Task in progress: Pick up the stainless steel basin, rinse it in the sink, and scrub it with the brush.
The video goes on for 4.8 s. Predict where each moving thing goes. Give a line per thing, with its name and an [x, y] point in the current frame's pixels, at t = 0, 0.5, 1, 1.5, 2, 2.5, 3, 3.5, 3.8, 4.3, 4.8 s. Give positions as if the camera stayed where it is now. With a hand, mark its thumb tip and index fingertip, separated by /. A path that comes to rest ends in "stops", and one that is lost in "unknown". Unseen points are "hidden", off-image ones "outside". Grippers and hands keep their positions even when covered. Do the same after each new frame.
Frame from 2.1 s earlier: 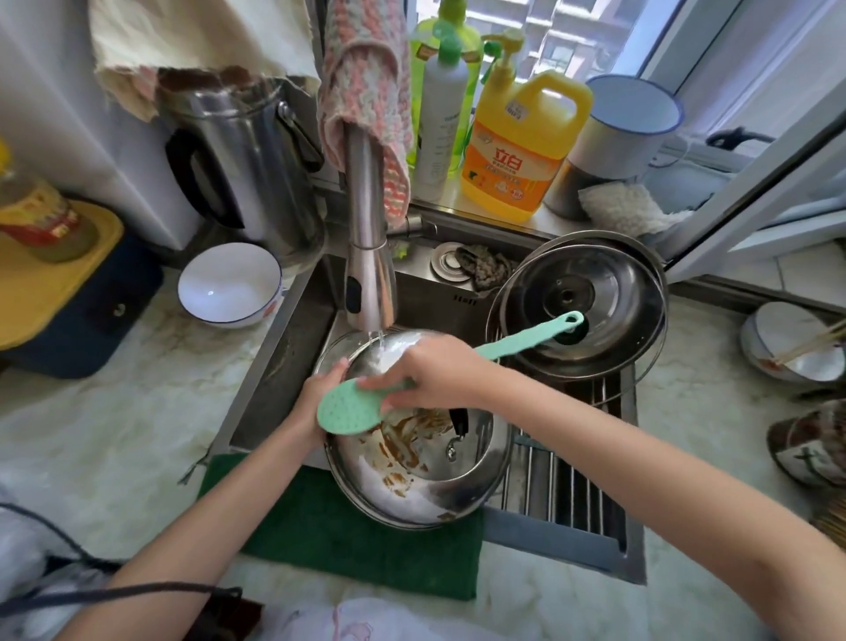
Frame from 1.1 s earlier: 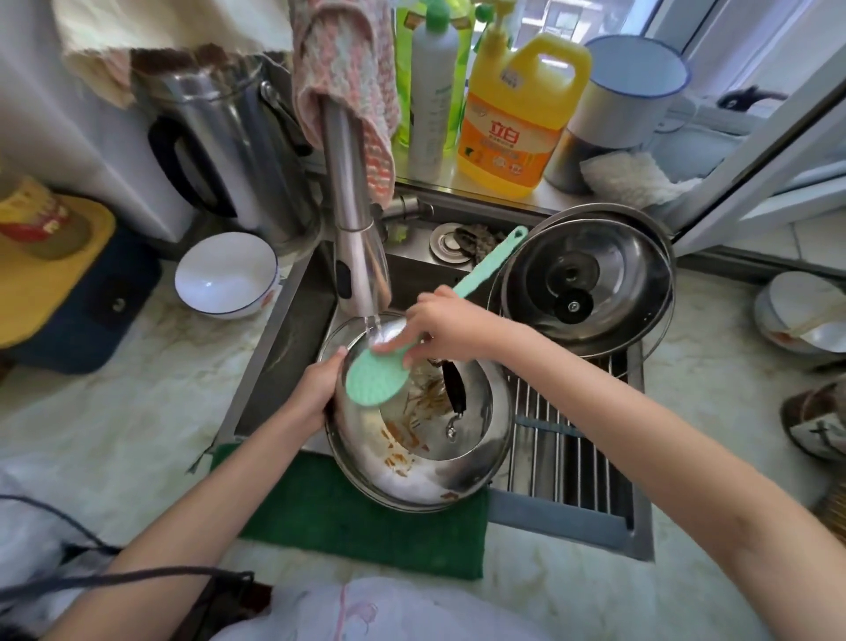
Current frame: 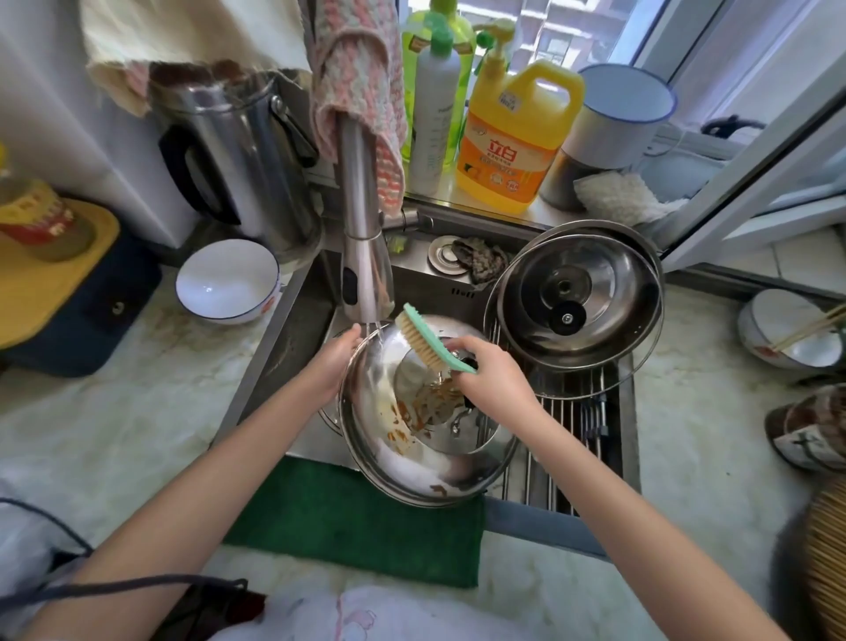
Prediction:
stainless steel lid with glass center and black handle: [430, 411] [427, 413] [449, 411] [423, 422] [423, 425] [413, 429] [414, 429] [414, 429] [415, 432] [427, 424] [433, 416]
mint green long-handled scrub brush: [486, 383] [474, 419] [471, 419] [477, 426] [492, 376] [480, 378] [510, 385] [515, 402] [510, 383] [474, 334] [511, 284]
left hand: [363, 327]/[384, 347] [329, 376]/[363, 391] [373, 391]/[372, 398] [386, 410]/[350, 384] [382, 411]/[350, 385] [371, 419]/[347, 394] [369, 419]/[347, 396] [371, 420]/[350, 399] [375, 417]/[348, 394] [399, 399]/[361, 363] [409, 388]/[362, 346]
right hand: [451, 371]/[439, 347] [437, 363]/[428, 369] [449, 367]/[440, 367] [443, 392]/[444, 395] [419, 352]/[419, 346] [402, 361]/[404, 345] [433, 367]/[433, 349] [441, 374]/[439, 360] [432, 348]/[437, 342] [377, 336]/[394, 330] [413, 302]/[435, 292]

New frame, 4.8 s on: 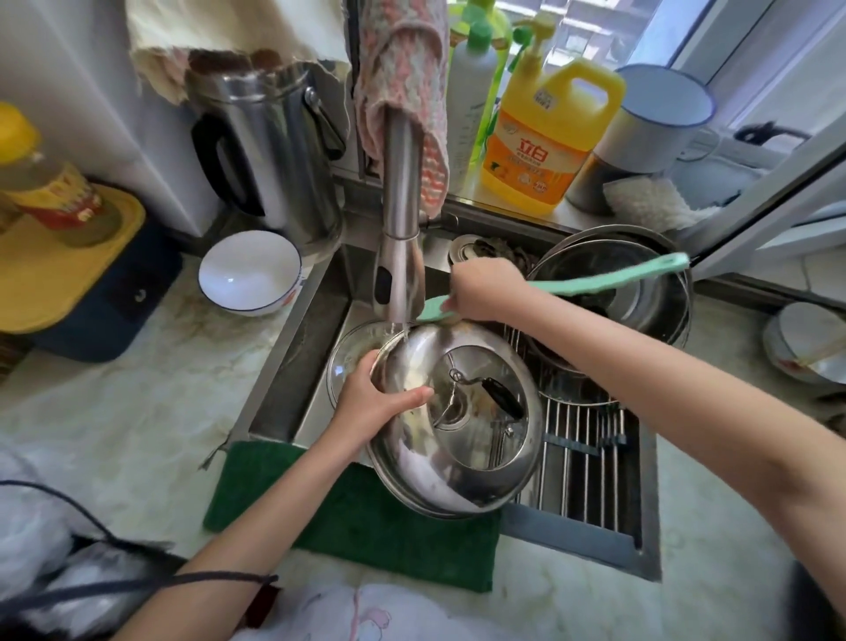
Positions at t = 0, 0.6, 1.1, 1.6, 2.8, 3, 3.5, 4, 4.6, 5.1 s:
stainless steel lid with glass center and black handle: [455, 418] [452, 420] [445, 427] [447, 415] [440, 428] [441, 427] [446, 425] [448, 426] [447, 407] [429, 399]
mint green long-handled scrub brush: [539, 288] [547, 324] [521, 370] [513, 411] [504, 369] [510, 356] [532, 345] [533, 352] [541, 385] [508, 388]
left hand: [433, 389]/[383, 344] [421, 394]/[377, 354] [417, 395]/[372, 358] [384, 327]/[396, 336] [418, 418]/[357, 381] [421, 413]/[364, 377] [427, 413]/[372, 377] [429, 410]/[377, 376] [428, 386]/[391, 353] [412, 348]/[399, 334]
right hand: [438, 302]/[459, 293] [445, 308]/[467, 308] [438, 345]/[441, 325] [456, 380]/[468, 391] [423, 344]/[411, 330] [423, 333]/[414, 323] [434, 317]/[435, 314] [431, 323]/[428, 316] [474, 364]/[482, 337] [460, 418]/[464, 390]

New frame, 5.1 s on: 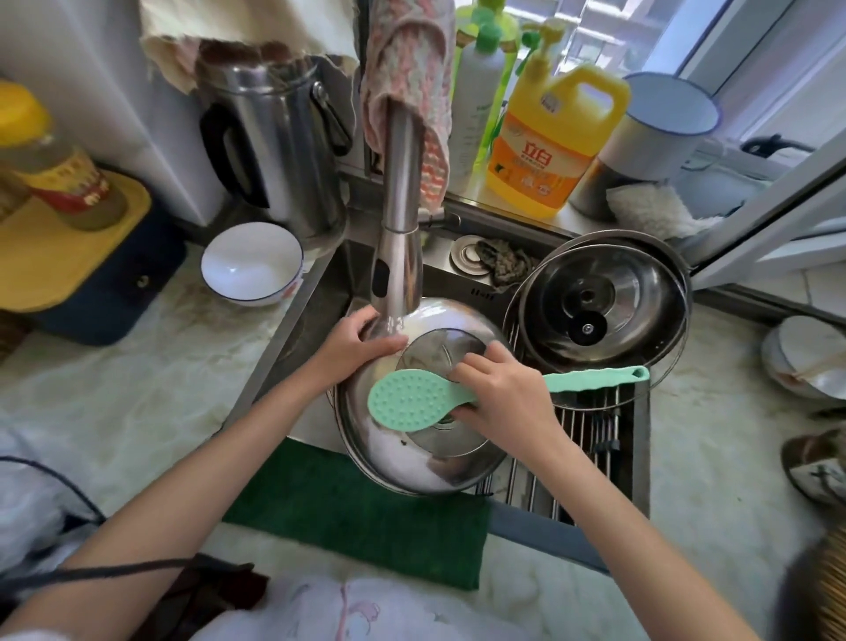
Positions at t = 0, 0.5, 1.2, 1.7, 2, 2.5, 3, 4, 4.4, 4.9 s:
stainless steel lid with glass center and black handle: [423, 395] [455, 421] [470, 415] [463, 423] [454, 426] [475, 401] [493, 371] [433, 377] [404, 368] [407, 382]
mint green long-handled scrub brush: [502, 387] [503, 411] [506, 405] [510, 417] [498, 420] [504, 398] [494, 376] [457, 379] [432, 384] [443, 390]
left hand: [409, 344]/[396, 329] [431, 316]/[450, 322] [441, 346]/[443, 317] [414, 325]/[432, 313] [438, 319]/[451, 318] [400, 315]/[408, 329] [407, 350]/[404, 317] [348, 341]/[351, 321] [366, 308]/[356, 281] [351, 322]/[340, 308]
right hand: [453, 415]/[458, 387] [462, 404]/[477, 401] [458, 343]/[464, 368] [462, 351]/[470, 369] [454, 357]/[460, 375] [468, 328]/[476, 348] [482, 299]/[480, 323] [456, 300]/[458, 323] [451, 327]/[454, 341] [463, 331]/[461, 349]

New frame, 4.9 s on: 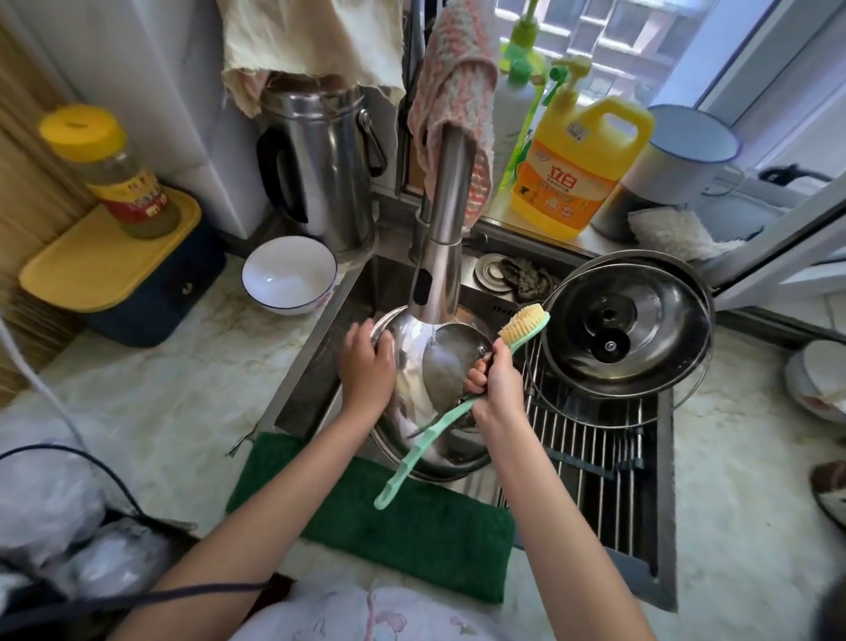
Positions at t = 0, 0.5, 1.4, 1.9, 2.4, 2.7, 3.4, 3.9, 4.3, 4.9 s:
stainless steel lid with glass center and black handle: [436, 390] [419, 379] [408, 387] [401, 382] [403, 385] [404, 385] [417, 386] [430, 382] [414, 377] [475, 393]
mint green long-handled scrub brush: [471, 399] [468, 397] [508, 393] [528, 421] [553, 433] [546, 442] [534, 457] [509, 408] [446, 396] [473, 394]
left hand: [384, 331]/[373, 317] [343, 351]/[373, 374] [324, 356]/[361, 373] [309, 355]/[353, 366] [309, 360]/[354, 374] [314, 363]/[359, 380] [338, 352]/[369, 374] [350, 362]/[385, 373] [334, 356]/[349, 368] [421, 323]/[419, 331]
right hand: [491, 343]/[489, 359] [493, 341]/[473, 356] [458, 363]/[460, 372] [481, 391]/[482, 399] [498, 388]/[494, 394] [494, 398]/[488, 400] [478, 428]/[477, 427] [496, 343]/[477, 359] [467, 323]/[451, 340] [478, 320]/[468, 341]

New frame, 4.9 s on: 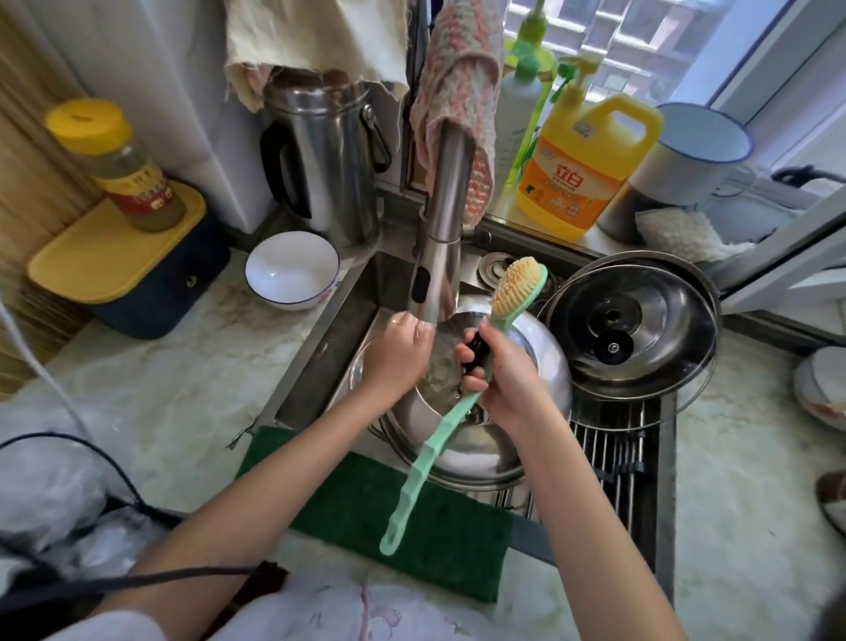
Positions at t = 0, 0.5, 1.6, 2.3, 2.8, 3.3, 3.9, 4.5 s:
stainless steel lid with glass center and black handle: [473, 393] [508, 413] [485, 385] [469, 411] [474, 416] [470, 377] [417, 359] [444, 328]
mint green long-handled scrub brush: [471, 394] [505, 420] [487, 389] [512, 425] [533, 412] [499, 396] [446, 388] [449, 350]
left hand: [421, 321]/[419, 329] [468, 353]/[475, 320] [391, 369]/[415, 383] [401, 332]/[422, 361] [438, 331]/[441, 343] [414, 351]/[404, 318] [367, 327]/[359, 297] [392, 326]/[379, 292]
right hand: [478, 320]/[467, 340] [500, 337]/[494, 361] [523, 325]/[506, 338] [518, 341]/[483, 362] [507, 344]/[497, 365] [502, 325]/[499, 333] [444, 307]/[438, 324] [485, 294]/[482, 309]

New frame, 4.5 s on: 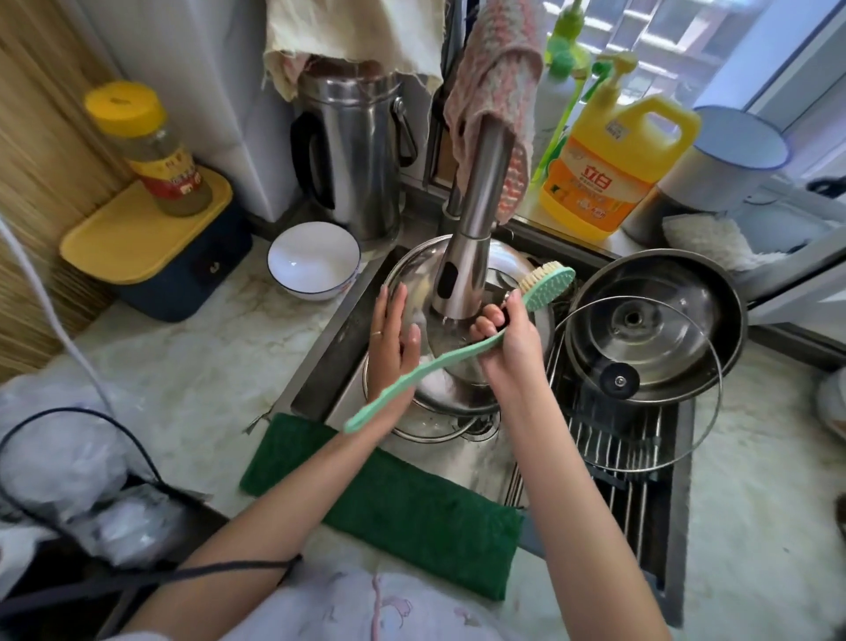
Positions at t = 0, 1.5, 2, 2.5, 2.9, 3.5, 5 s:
stainless steel lid with glass center and black handle: [465, 325] [447, 358] [559, 393] [559, 391] [527, 411] [432, 345] [509, 371]
mint green long-handled scrub brush: [469, 348] [524, 424] [640, 385] [613, 494] [574, 509] [590, 395] [642, 369]
left hand: [413, 320]/[401, 286] [384, 357]/[410, 370] [431, 377]/[463, 405] [498, 347]/[520, 401] [454, 412]/[472, 410] [381, 386]/[409, 372] [429, 445]/[447, 428]
right hand: [508, 292]/[505, 307] [531, 359]/[517, 358] [593, 358]/[598, 359] [542, 485]/[539, 460] [514, 515]/[493, 473] [523, 372]/[503, 359] [622, 358]/[610, 360]

